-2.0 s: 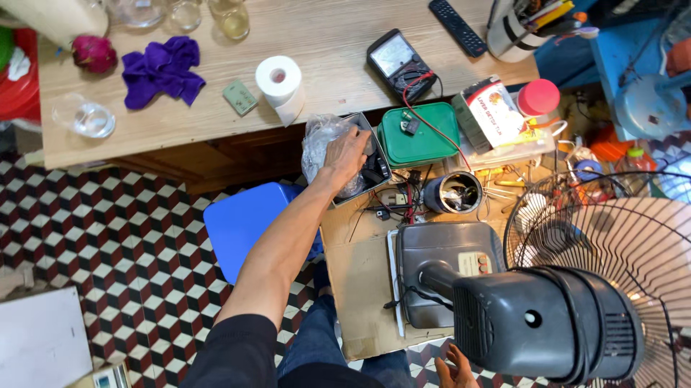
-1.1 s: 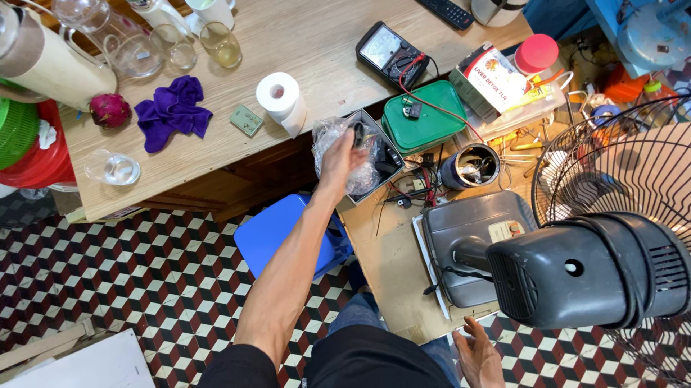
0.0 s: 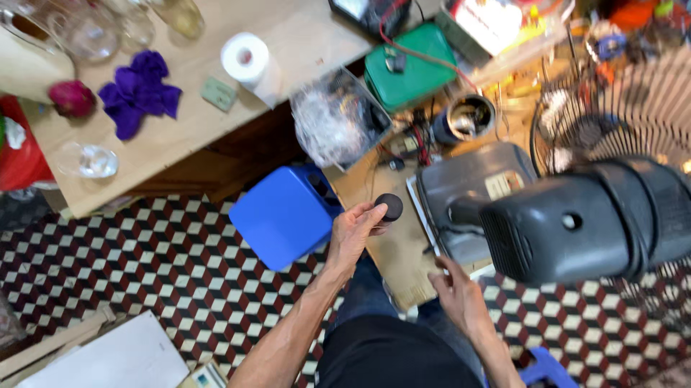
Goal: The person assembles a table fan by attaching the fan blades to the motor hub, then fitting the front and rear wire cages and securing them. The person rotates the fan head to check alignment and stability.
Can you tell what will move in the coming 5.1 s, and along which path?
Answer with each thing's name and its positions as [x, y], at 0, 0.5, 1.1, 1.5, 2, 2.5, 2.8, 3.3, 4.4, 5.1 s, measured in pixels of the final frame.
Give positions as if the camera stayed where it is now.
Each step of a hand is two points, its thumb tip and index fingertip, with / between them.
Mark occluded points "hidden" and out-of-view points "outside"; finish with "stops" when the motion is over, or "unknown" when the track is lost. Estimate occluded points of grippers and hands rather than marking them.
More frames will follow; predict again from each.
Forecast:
black round blade-locking knob: [389, 207] [511, 307] outside outside [643, 158] [639, 153] [665, 168] [678, 156] outside [656, 156]
translucent brown fan blade: [637, 113] [637, 113] [637, 113] [637, 113] [637, 113] [667, 169] [652, 173] [637, 164] [656, 160] [670, 165]
left hand: [381, 208]/[383, 203] [509, 329]/[509, 310] outside outside outside outside/[648, 260] [680, 260]/[643, 243] [662, 251]/[632, 235] [687, 246]/[656, 228] outside/[668, 230]
right hand: [432, 277]/[438, 260] [522, 319]/[510, 287] outside outside [675, 170]/[631, 141] [657, 177]/[628, 140] [662, 186]/[678, 144] [688, 197]/outside outside [667, 174]/[663, 139]

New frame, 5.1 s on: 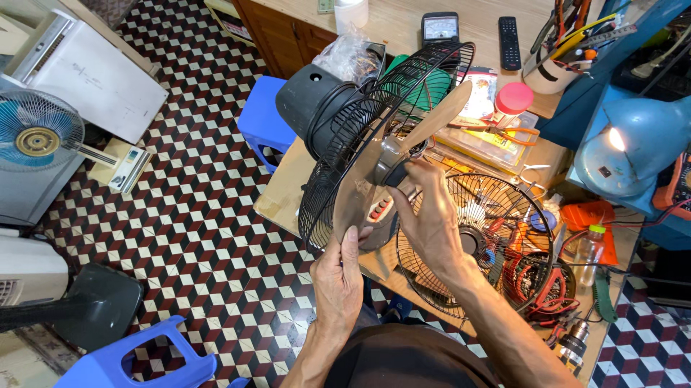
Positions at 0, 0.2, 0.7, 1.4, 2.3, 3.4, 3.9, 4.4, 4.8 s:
left hand: [353, 235]/[363, 229] [353, 235]/[362, 227] [353, 238]/[359, 221] [352, 239]/[360, 225] [350, 232]/[359, 226] [351, 233]/[360, 226] [339, 253]/[336, 239] [346, 285]/[343, 266] [355, 297]/[356, 289]
right hand: [393, 191]/[410, 167] [400, 188]/[414, 167] [406, 175]/[407, 172] [404, 180]/[407, 176] [395, 182]/[408, 163] [396, 172]/[404, 167] [382, 187]/[406, 153] [426, 190]/[410, 215] [407, 290]/[418, 269]

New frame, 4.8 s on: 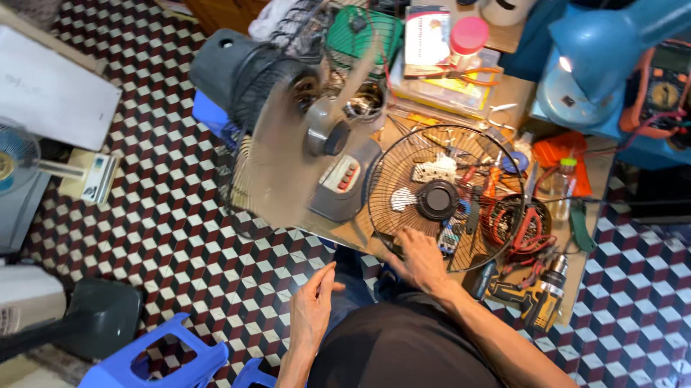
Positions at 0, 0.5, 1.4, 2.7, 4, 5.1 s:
black wire front fan cage: [437, 199] [434, 193] [446, 215] [566, 221] [568, 227] [544, 233]
left hand: [331, 274]/[333, 266] [345, 269]/[343, 259] [375, 237]/[383, 228] [435, 235]/[435, 229] [431, 240]/[430, 243] [428, 238]/[427, 241]
right hand: [390, 257]/[399, 234] [407, 258]/[396, 231] [601, 266]/[580, 242] [661, 242]/[667, 217] [634, 256]/[638, 233] [595, 269]/[612, 246]

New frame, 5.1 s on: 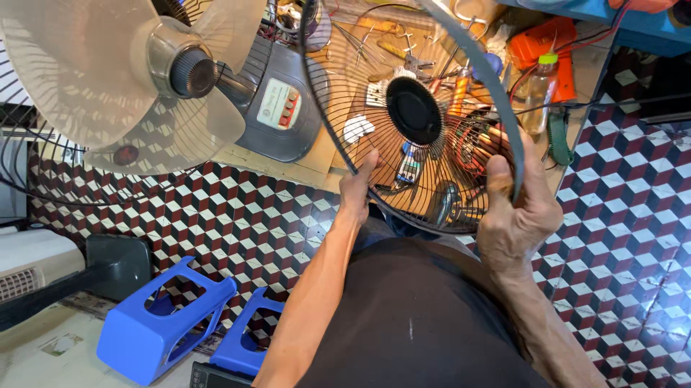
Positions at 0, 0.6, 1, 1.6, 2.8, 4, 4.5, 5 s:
black wire front fan cage: [413, 110] [420, 104] [397, 120] [428, 106] [418, 99] [390, 108] [392, 135] [383, 149]
left hand: [374, 155]/[380, 160] [352, 166]/[374, 164] [356, 167]/[376, 165] [351, 158]/[357, 153] [352, 140]/[349, 135] [305, 136]/[317, 141] [258, 104]/[286, 111] [270, 99]/[289, 81]
right hand: [499, 157]/[521, 128] [513, 154]/[532, 125] [471, 180]/[492, 152] [514, 104]/[523, 76] [507, 70]/[514, 41] [481, 62]/[474, 55] [511, 105]/[488, 103] [504, 102]/[464, 118]

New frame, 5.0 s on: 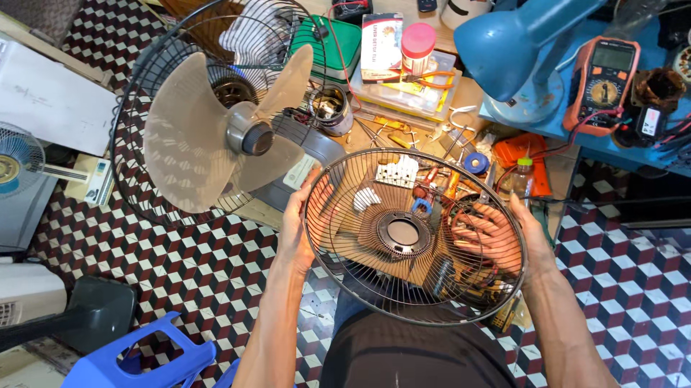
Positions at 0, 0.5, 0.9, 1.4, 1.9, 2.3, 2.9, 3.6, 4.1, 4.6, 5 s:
black wire front fan cage: [403, 233] [412, 224] [424, 189] [418, 195] [421, 211] [421, 209] [420, 205] [409, 193] [405, 192] [448, 216] [422, 225]
left hand: [305, 186]/[320, 169] [331, 184]/[323, 156] [365, 125]/[363, 115] [346, 204]/[347, 205] [371, 239]/[364, 235] [379, 238]/[376, 234] [356, 217]/[358, 218] [370, 231]/[371, 229] [346, 236]/[349, 226] [352, 275]/[349, 279] [246, 316]/[284, 312]
right hand: [511, 197]/[474, 207] [487, 179]/[476, 169] [494, 136]/[491, 111] [488, 186]/[487, 160] [460, 163]/[459, 153] [447, 163]/[449, 145] [439, 159]/[453, 127] [474, 210]/[474, 174] [503, 208]/[507, 173] [541, 109]/[518, 95] [543, 78]/[514, 70]

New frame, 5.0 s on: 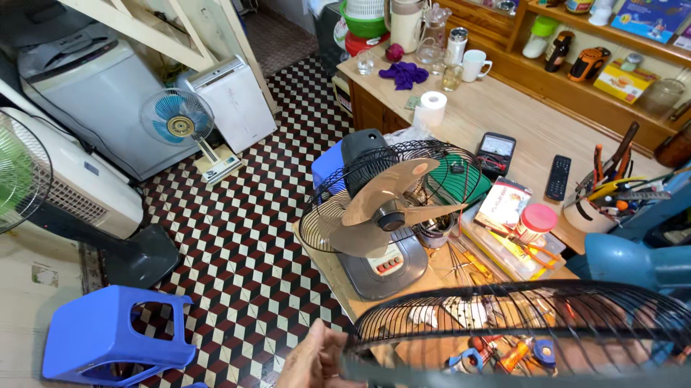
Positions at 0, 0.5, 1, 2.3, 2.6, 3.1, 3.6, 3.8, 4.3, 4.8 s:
black wire front fan cage: [518, 336] [514, 290] [433, 237] [394, 247] [390, 263] [395, 260] [420, 246] [424, 236] [421, 224] [425, 212]
left hand: [320, 321]/[348, 339] [322, 267]/[328, 240] [316, 239]/[319, 228] [303, 273]/[317, 261] [305, 270]/[307, 254] [334, 227]/[336, 219] [344, 187]/[343, 179] [351, 175]/[349, 167] [356, 160]/[354, 155] [348, 166]/[345, 160]
right hand: [671, 281]/[644, 261] [638, 229]/[601, 219] [530, 164]/[522, 157] [405, 187]/[405, 173] [407, 235]/[405, 218] [462, 213]/[454, 193] [496, 166]/[493, 158] [494, 155]/[491, 147] [493, 150]/[489, 146] [486, 133]/[483, 128]

